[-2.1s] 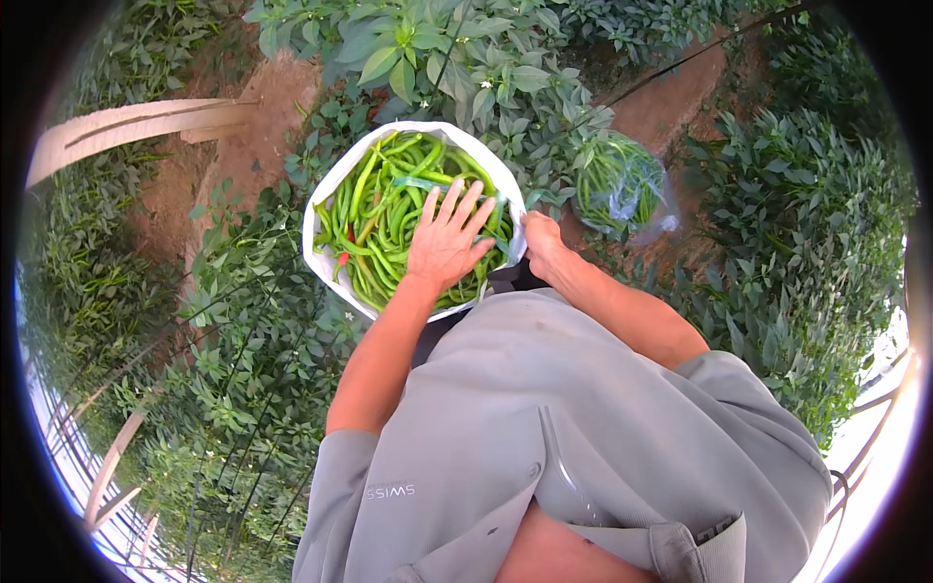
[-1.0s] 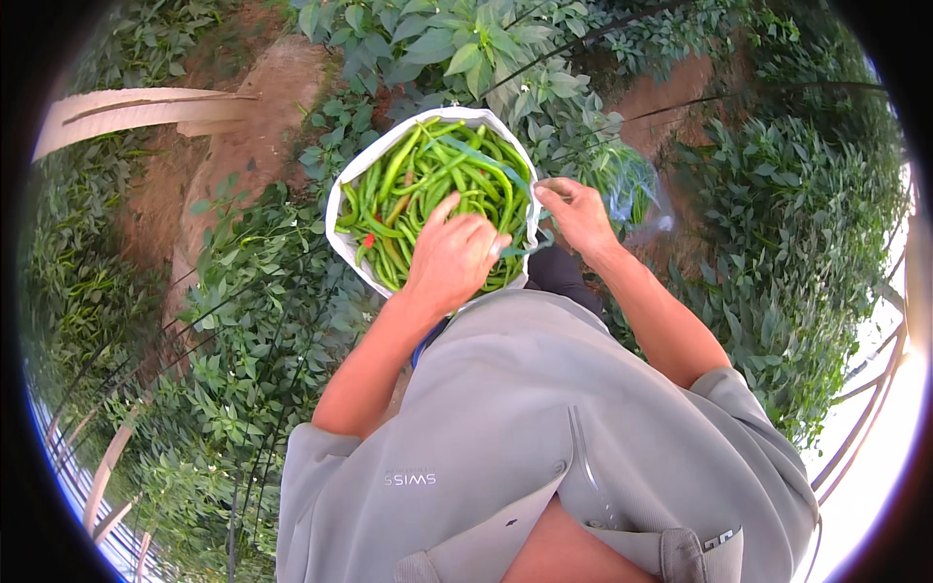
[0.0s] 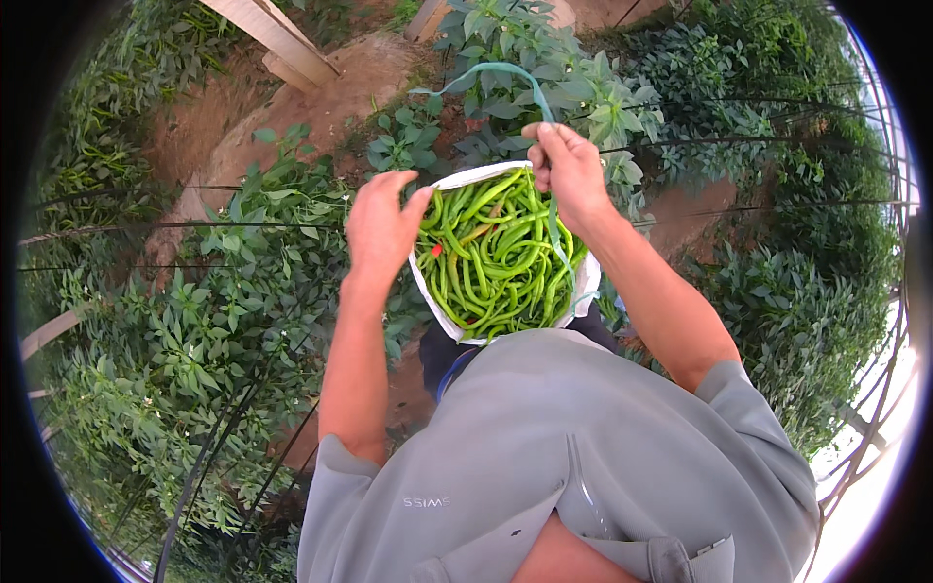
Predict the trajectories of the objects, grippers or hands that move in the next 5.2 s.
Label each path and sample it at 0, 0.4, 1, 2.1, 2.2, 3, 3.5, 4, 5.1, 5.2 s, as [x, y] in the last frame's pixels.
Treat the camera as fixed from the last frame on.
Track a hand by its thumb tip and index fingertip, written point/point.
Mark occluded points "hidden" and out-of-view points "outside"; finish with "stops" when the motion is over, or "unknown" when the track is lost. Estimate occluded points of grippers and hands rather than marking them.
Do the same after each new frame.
white sack of green chili peppers: [500, 252] [502, 251] [498, 251] [502, 237] [503, 239] [501, 254] [499, 249] [499, 243] [499, 225] [499, 225]
teal plastic string: [547, 120] [549, 204] [553, 246] [584, 168] [575, 167] [535, 181] [533, 181] [527, 187] [519, 191] [515, 185]
left hand: [425, 192]/[407, 176] [468, 188]/[462, 168] [475, 187]/[471, 185] [525, 181]/[521, 174] [526, 174]/[521, 176] [525, 197]/[509, 201] [518, 193]/[512, 191] [518, 192]/[513, 191] [493, 184]/[484, 161] [479, 186]/[469, 161]
right hand: [540, 126]/[522, 136] [549, 150]/[533, 158] [504, 274]/[498, 264] [565, 106]/[545, 116] [547, 106]/[531, 120] [501, 94]/[494, 111] [503, 87]/[496, 105] [502, 93]/[491, 106] [490, 101]/[480, 112] [483, 98]/[473, 112]

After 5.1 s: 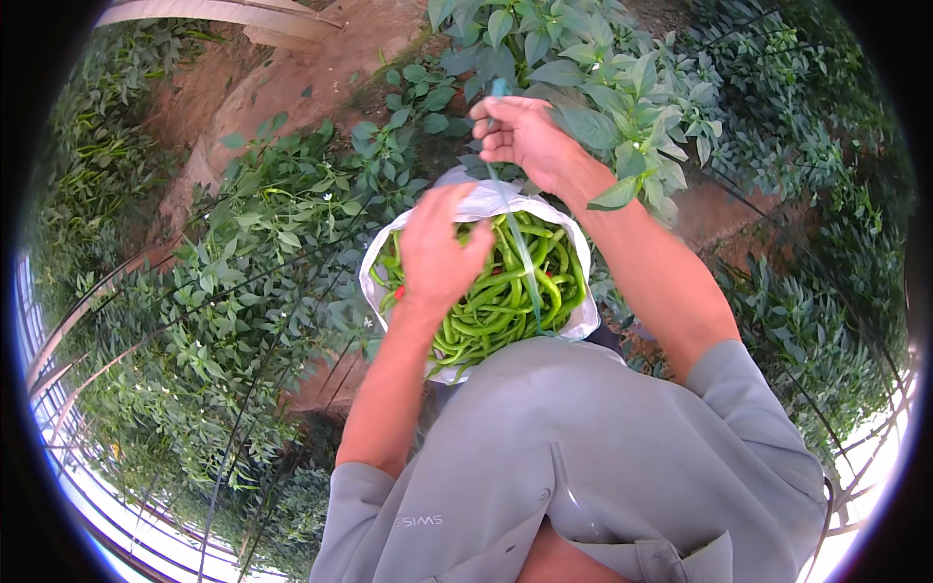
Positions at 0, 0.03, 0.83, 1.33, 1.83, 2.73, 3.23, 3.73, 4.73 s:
white sack of green chili peppers: [481, 280] [481, 280] [473, 290] [472, 286] [473, 288] [481, 295] [476, 300] [468, 271] [474, 261]
teal plastic string: [515, 230] [507, 230] [471, 256] [468, 257] [476, 265] [481, 266] [489, 283] [527, 318] [560, 317]
left hand: [480, 223]/[472, 193] [462, 226]/[453, 192] [439, 227]/[438, 236] [435, 218]/[422, 210] [423, 217]/[417, 205] [428, 217]/[433, 210] [451, 237]/[427, 210] [524, 282]/[481, 234] [494, 220]/[467, 186]
right hand: [488, 103]/[475, 117] [475, 105]/[461, 124] [393, 154]/[392, 171] [397, 148]/[394, 164] [416, 161]/[415, 177] [441, 225]/[453, 221] [468, 242]/[484, 238] [560, 346]/[562, 341] [626, 383]/[623, 380]

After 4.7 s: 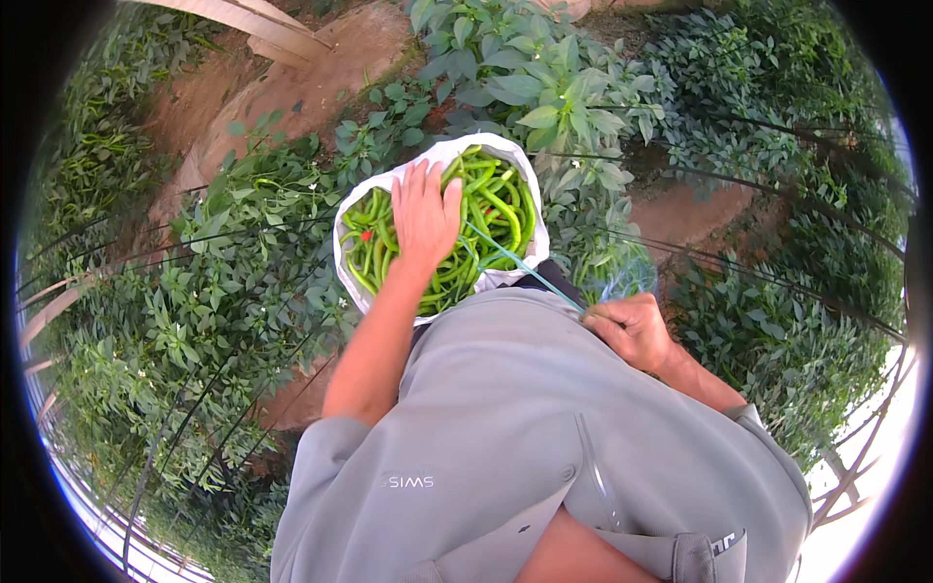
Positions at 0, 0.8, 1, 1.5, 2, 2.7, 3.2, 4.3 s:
teal plastic string: [518, 262] [508, 207] [513, 213] [513, 220] [502, 216] [488, 228] stops
left hand: [458, 190]/[435, 165] [525, 252]/[504, 245] [501, 237]/[498, 248] [517, 235]/[509, 230] [520, 236]/[525, 241] [512, 261]/[513, 268] [519, 267]/[517, 271] [520, 269]/[507, 275]
right hand: [588, 324]/[585, 323] [585, 236]/[574, 239] [576, 243]/[566, 246] [572, 250]/[562, 252] [569, 250]/[560, 253] [560, 259]/[553, 265] [557, 263]/[550, 268] [555, 273]/[550, 272]

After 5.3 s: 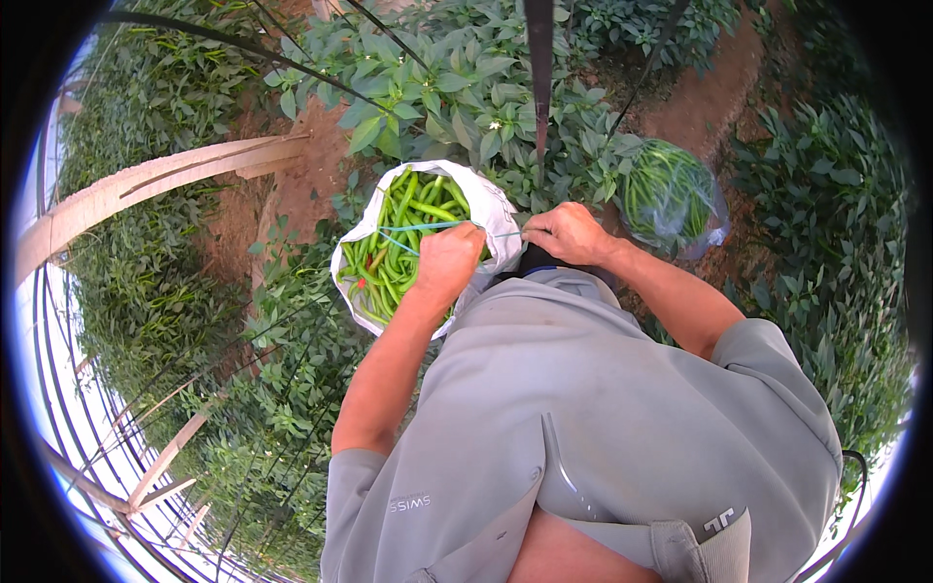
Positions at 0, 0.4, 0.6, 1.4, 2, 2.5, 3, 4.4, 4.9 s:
white sack of green chili peppers: [423, 246] [415, 250] [411, 251] [430, 265] [435, 263] [434, 264] [434, 261] [430, 259] [426, 259]
teal plastic string: [437, 226] [428, 231] [442, 250] [468, 238] [445, 243] [447, 241] [458, 236] [453, 259] [457, 232]
left hand: [479, 242]/[477, 242] [457, 250]/[464, 256] [414, 256]/[429, 264] [432, 197]/[418, 178] [432, 178]/[437, 186] [427, 187]/[433, 188] [420, 199]/[427, 193] [420, 199]/[421, 185] [424, 202]/[420, 188]
right hand: [529, 237]/[529, 234] [511, 227]/[499, 205] [474, 250]/[469, 239] [454, 194]/[458, 210] [443, 193]/[436, 205] [432, 195]/[432, 200] [439, 195]/[450, 205] [428, 190]/[431, 192] [436, 174]/[437, 181]

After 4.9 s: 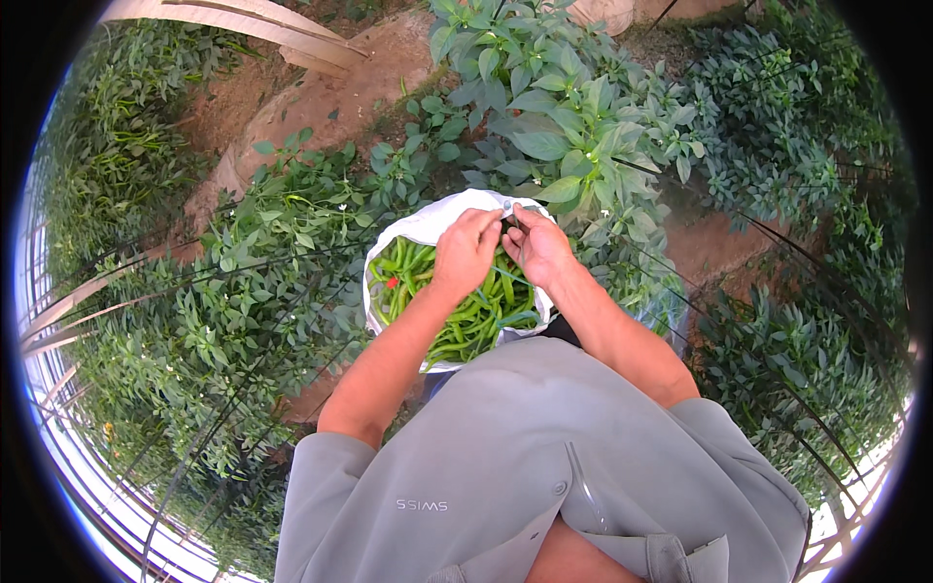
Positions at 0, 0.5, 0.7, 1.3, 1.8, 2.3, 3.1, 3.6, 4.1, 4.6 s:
teal plastic string: [507, 273] [508, 272] [509, 272] [515, 281] [522, 266] [518, 267] [517, 280] [526, 262] [531, 275] [539, 287]
left hand: [497, 228]/[498, 211] [500, 208]/[499, 201] [500, 207]/[497, 206] [505, 252]/[502, 246] [509, 249]/[507, 235] [510, 235]/[510, 225] [499, 219]/[494, 218] [506, 232]/[508, 220] [513, 247]/[516, 235] [534, 264]/[515, 223]
right hand: [515, 205]/[512, 211] [510, 204]/[504, 213] [511, 205]/[501, 212] [522, 248]/[516, 230] [527, 243]/[526, 239] [528, 236]/[527, 229] [518, 239]/[518, 217] [519, 212]/[518, 210] [545, 253]/[548, 253] [551, 253]/[544, 254]

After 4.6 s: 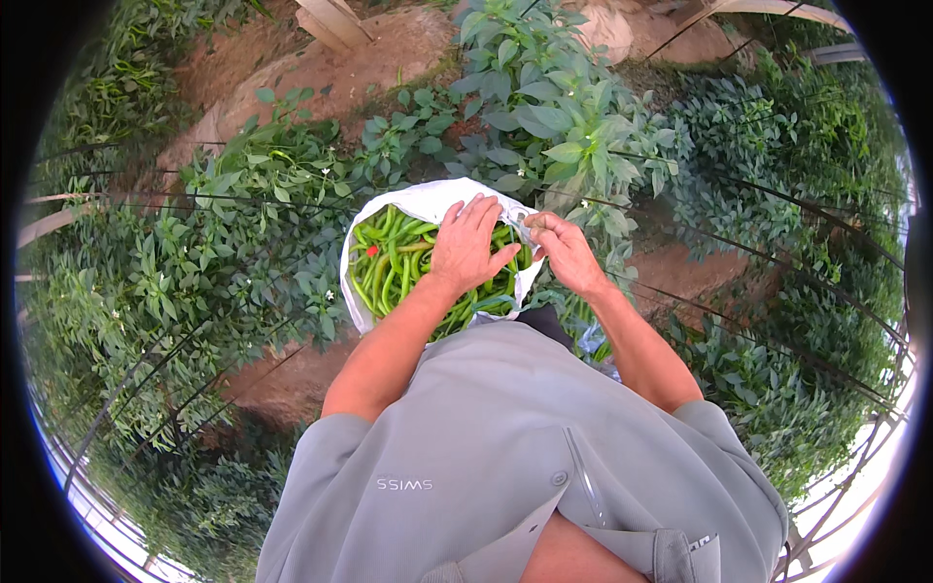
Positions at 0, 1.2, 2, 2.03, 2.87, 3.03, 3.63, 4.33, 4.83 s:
teal plastic string: [516, 265] [514, 261] [470, 275] [469, 277] [504, 291] [504, 291] [483, 293] [489, 303] [505, 293]
left hand: [512, 246]/[498, 205] [480, 219]/[458, 178] [474, 190]/[454, 178] [474, 194]/[454, 182] [492, 242]/[464, 210] [498, 262]/[468, 222] [481, 264]/[462, 230] [466, 202]/[455, 203] [484, 224]/[472, 204]
right hand: [533, 233]/[524, 235] [532, 215]/[534, 223] [497, 265]/[519, 274] [499, 267]/[521, 277] [512, 300]/[532, 304] [510, 301]/[530, 305] [488, 306]/[505, 306] [506, 317]/[526, 315] [519, 308]/[537, 309]

